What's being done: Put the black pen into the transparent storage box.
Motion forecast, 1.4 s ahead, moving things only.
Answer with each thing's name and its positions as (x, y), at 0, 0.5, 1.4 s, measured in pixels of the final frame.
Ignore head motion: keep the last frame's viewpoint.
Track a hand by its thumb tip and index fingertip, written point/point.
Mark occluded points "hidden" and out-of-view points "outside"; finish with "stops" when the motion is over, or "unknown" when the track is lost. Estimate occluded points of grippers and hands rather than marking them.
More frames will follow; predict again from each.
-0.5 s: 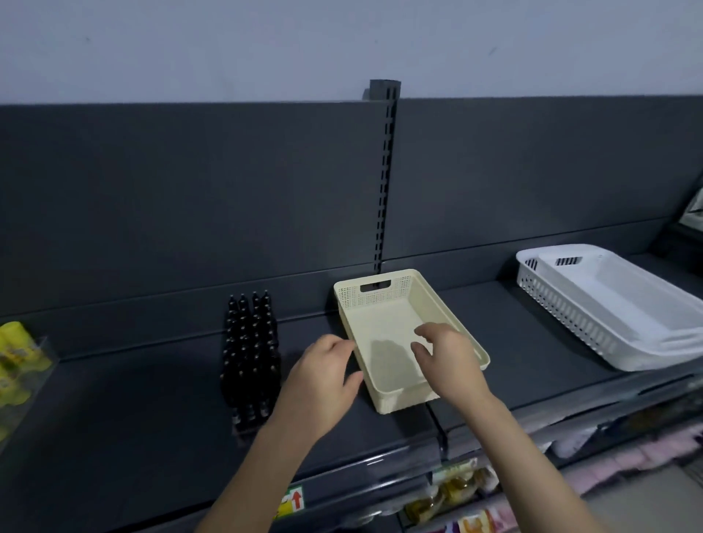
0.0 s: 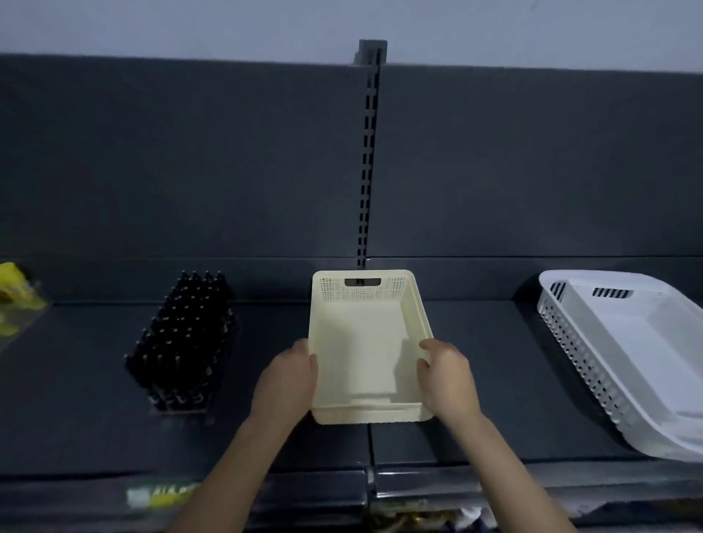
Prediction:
cream plastic basket: (368, 345) (382, 350) (702, 293)
left hand: (309, 351)/(307, 361) (318, 364)/(325, 364) (607, 299)/(622, 327)
right hand: (431, 360)/(423, 341) (462, 377)/(449, 342) outside

